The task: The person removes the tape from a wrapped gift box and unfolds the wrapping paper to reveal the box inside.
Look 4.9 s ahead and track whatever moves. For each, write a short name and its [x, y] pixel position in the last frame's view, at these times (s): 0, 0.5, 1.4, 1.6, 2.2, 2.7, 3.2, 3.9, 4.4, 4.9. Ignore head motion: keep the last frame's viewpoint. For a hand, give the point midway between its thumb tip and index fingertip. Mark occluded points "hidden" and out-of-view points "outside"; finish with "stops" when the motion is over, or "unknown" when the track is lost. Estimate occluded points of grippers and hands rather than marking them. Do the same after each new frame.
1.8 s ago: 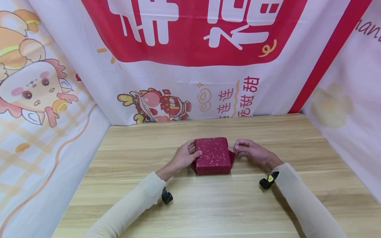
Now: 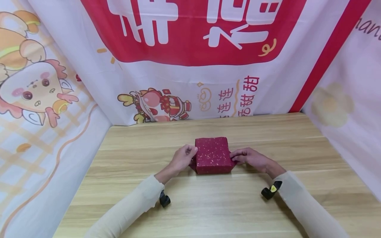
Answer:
left hand: [193, 149] [192, 162] [193, 165] [193, 165] [194, 168] [193, 169] [194, 166] [191, 169] [191, 169] [187, 172]
right hand: [229, 157] [228, 160] [231, 161] [233, 163] [232, 165] [235, 165] [234, 165] [236, 164] [236, 164] [239, 166]

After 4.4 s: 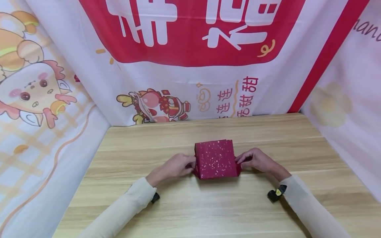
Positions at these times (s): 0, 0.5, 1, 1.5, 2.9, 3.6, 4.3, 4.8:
red speckled wrapping paper: [216, 159] [216, 160] [217, 165] [216, 167] [214, 164] [218, 181] stops
left hand: [191, 169] [186, 172] [189, 176] [193, 180] [191, 176] [189, 185] [193, 180] [194, 178]
right hand: [236, 165] [239, 166] [237, 166] [235, 174] [234, 162] [234, 171] [234, 173] [230, 170]

